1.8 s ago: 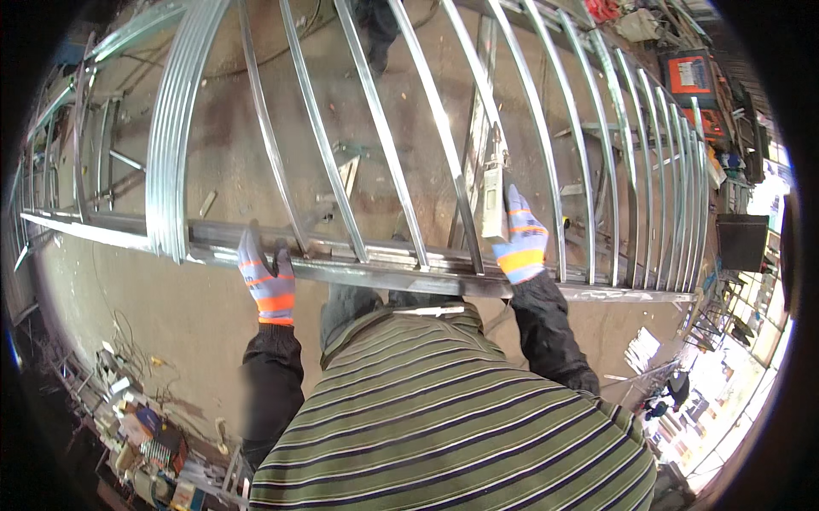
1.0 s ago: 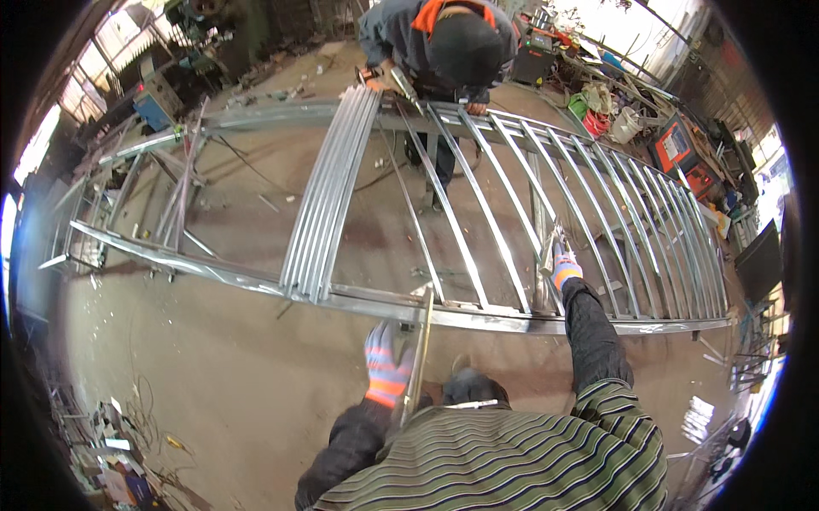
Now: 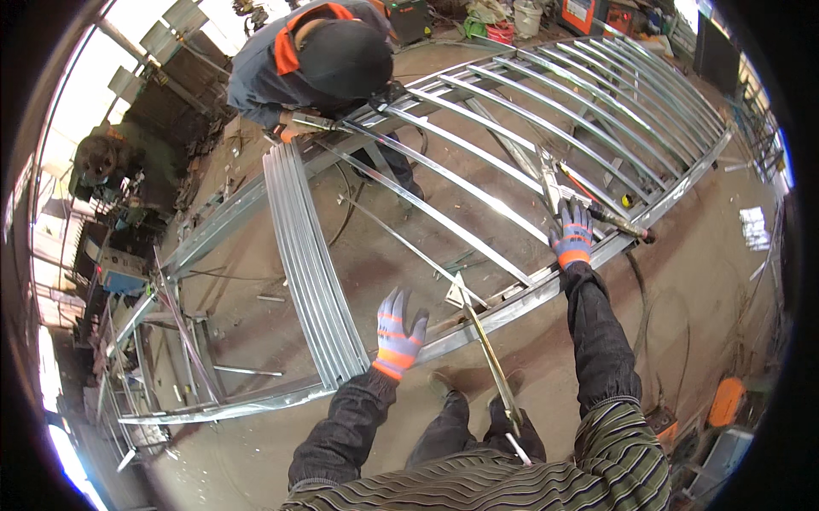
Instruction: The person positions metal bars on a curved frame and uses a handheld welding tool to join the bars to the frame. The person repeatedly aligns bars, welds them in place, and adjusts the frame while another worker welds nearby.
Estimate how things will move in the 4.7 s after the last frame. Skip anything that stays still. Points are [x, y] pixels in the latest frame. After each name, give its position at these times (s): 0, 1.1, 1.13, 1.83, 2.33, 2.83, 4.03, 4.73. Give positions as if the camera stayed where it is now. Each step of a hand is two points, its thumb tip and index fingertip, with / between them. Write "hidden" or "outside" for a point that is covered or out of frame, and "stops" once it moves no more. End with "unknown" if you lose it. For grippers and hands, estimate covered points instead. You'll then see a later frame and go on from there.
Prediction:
left hand: [422, 317]/[406, 289] [485, 140]/[478, 118] [486, 141]/[479, 118] [488, 144]/[490, 120] [488, 145]/[490, 120] [488, 145]/[490, 119] [487, 149]/[490, 122] [494, 146]/[496, 121]
right hand: [553, 230]/[564, 202] [572, 243]/[577, 215] [572, 243]/[577, 215] [573, 245]/[579, 211] [572, 245]/[578, 214] [516, 148]/[521, 111] [512, 140]/[519, 124] [516, 142]/[524, 126]

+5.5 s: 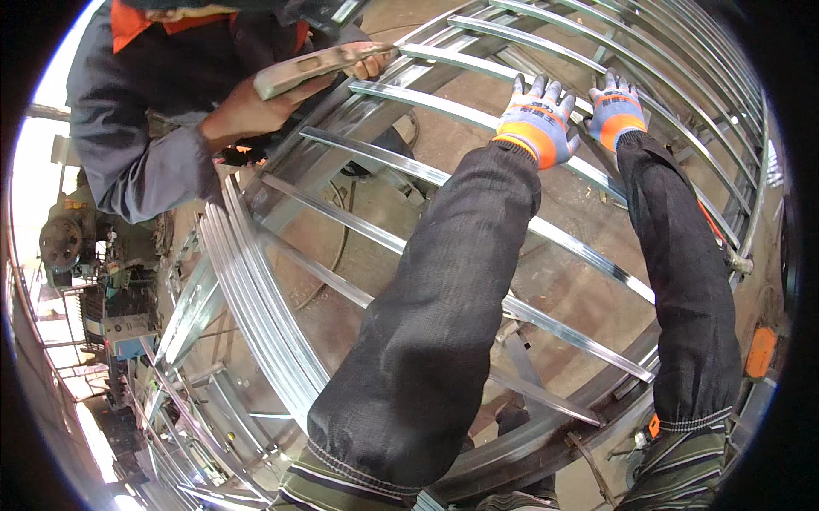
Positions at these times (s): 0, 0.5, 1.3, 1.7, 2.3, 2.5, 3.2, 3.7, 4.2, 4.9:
left hand: [575, 136]/[568, 91] [572, 133]/[565, 90] [572, 131]/[564, 85] [573, 127]/[560, 84] [570, 130]/[560, 85] [568, 129]/[557, 86] [563, 128]/[550, 86] [547, 124]/[545, 85] [555, 126]/[546, 89] [555, 119]/[551, 89]
right hand: [591, 124]/[598, 98] [591, 121]/[596, 93] [589, 119]/[593, 88] [588, 118]/[596, 92] [590, 124]/[595, 96] [586, 119]/[591, 95] [584, 116]/[587, 94] [577, 118]/[580, 87] [574, 124]/[583, 93] [567, 135]/[583, 93]

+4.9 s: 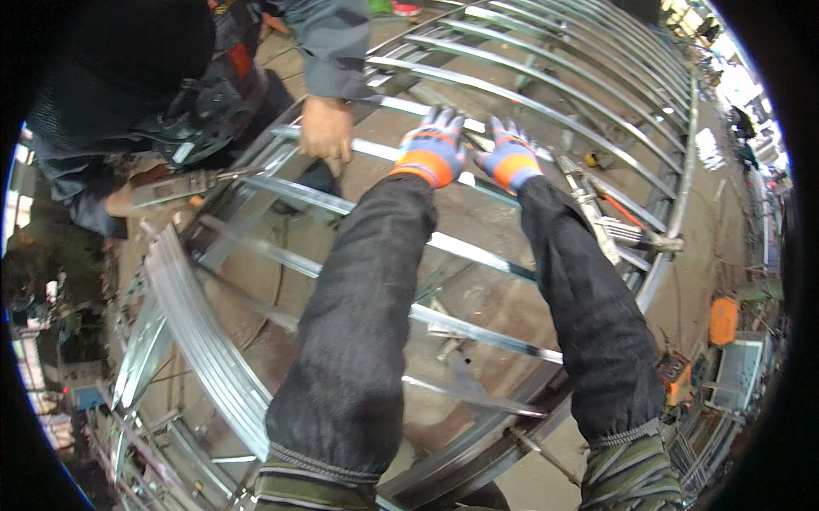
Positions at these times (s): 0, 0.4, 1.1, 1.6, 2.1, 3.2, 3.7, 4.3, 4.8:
left hand: [460, 145]/[457, 116] [469, 147]/[463, 116] [473, 146]/[463, 115] [453, 188]/[440, 147] [444, 190]/[431, 151] [429, 185]/[425, 150] [434, 186]/[430, 151] [439, 188]/[433, 154] [431, 184]/[428, 152]
right hand: [474, 158]/[489, 117] [473, 191]/[482, 147] [478, 187]/[486, 151] [480, 186]/[486, 152] [477, 186]/[485, 151] [473, 173]/[477, 148] [473, 179]/[481, 145] [476, 183]/[485, 145] [471, 187]/[476, 137]

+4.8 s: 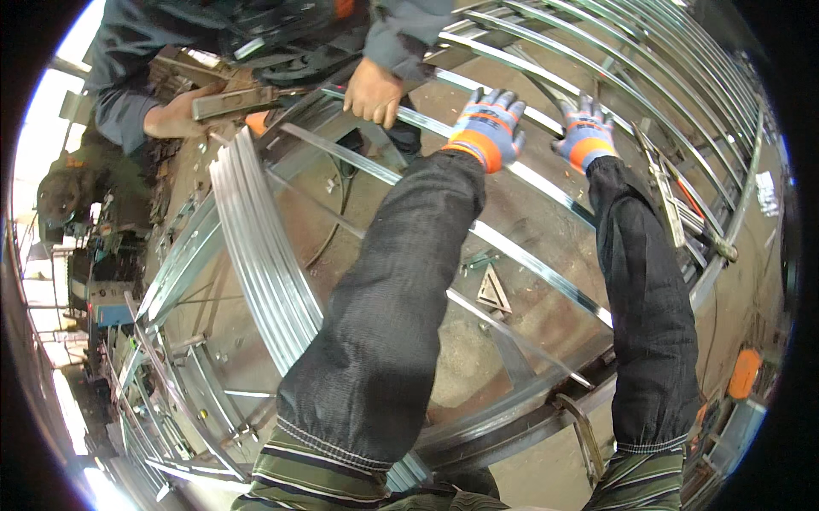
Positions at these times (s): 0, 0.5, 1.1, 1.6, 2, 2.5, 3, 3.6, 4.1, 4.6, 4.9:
left hand: [519, 134]/[519, 105] [523, 133]/[522, 101] [490, 185]/[486, 142] [490, 178]/[484, 133] [485, 176]/[484, 133] [484, 175]/[485, 134] [484, 175]/[486, 133] [480, 171]/[484, 133] [475, 173]/[478, 131] stops
right hand: [554, 147]/[564, 101] [533, 185]/[545, 142] [538, 183]/[548, 150] [540, 177]/[546, 146] [540, 175]/[546, 145] [540, 178]/[548, 149] [541, 177]/[548, 149] [538, 177]/[546, 145] [531, 179]/[542, 146] stops

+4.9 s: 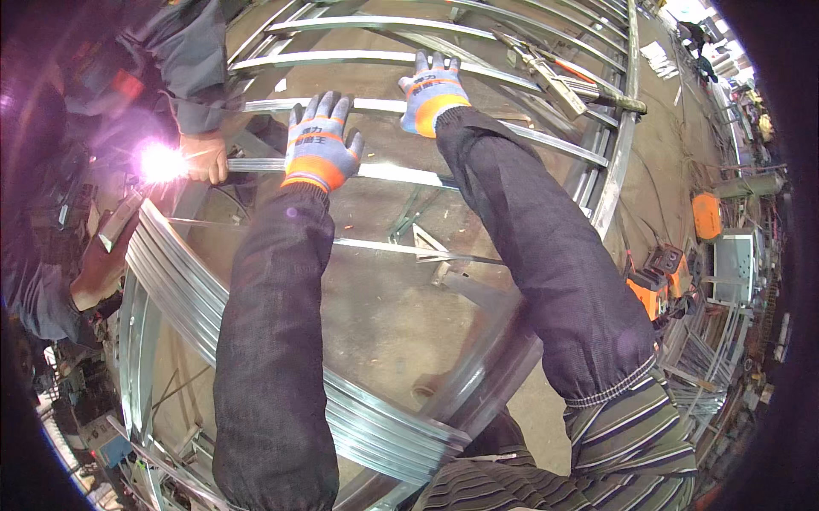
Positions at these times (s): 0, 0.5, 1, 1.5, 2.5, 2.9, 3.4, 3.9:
left hand: [355, 133]/[344, 96] [359, 131]/[349, 95] [366, 131]/[353, 93] [363, 133]/[350, 97] [521, 291]/[505, 254] [535, 236]/[525, 228] [547, 252]/[534, 245] [533, 246]/[521, 245]
right hand: [413, 114]/[409, 81] [416, 113]/[411, 80] [418, 115]/[419, 85] [417, 114]/[413, 80] [616, 282]/[627, 249] [535, 216]/[524, 192] [572, 211]/[556, 186] [581, 206]/[579, 180]

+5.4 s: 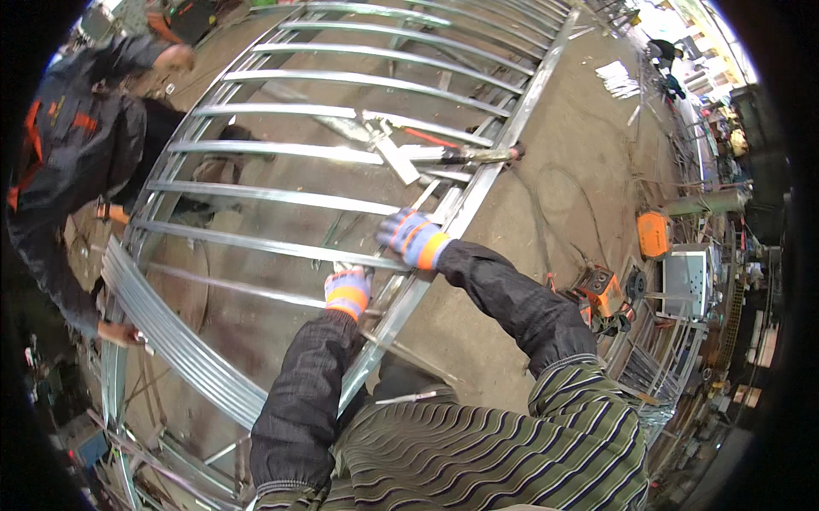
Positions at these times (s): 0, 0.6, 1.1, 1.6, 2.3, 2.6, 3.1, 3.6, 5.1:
thin straight metal strip: [416, 207] [380, 254] [378, 219] [355, 214] [335, 247] [328, 253] [328, 290] [282, 381] [256, 292]
left hand: [371, 277]/[360, 278] [288, 332]/[282, 320] [356, 255]/[372, 251] [323, 252]/[333, 248] [314, 294]/[323, 291] [301, 301]/[307, 314] [226, 403]/[209, 396] [257, 404]/[259, 402] [255, 410]/[260, 404]
right hand: [397, 247]/[387, 235] [426, 208]/[415, 195] [369, 242]/[373, 222] [398, 258]/[403, 231] [332, 338]/[325, 311] [323, 304]/[308, 279] [301, 344]/[299, 341] [344, 328]/[341, 319] [287, 379]/[282, 370]

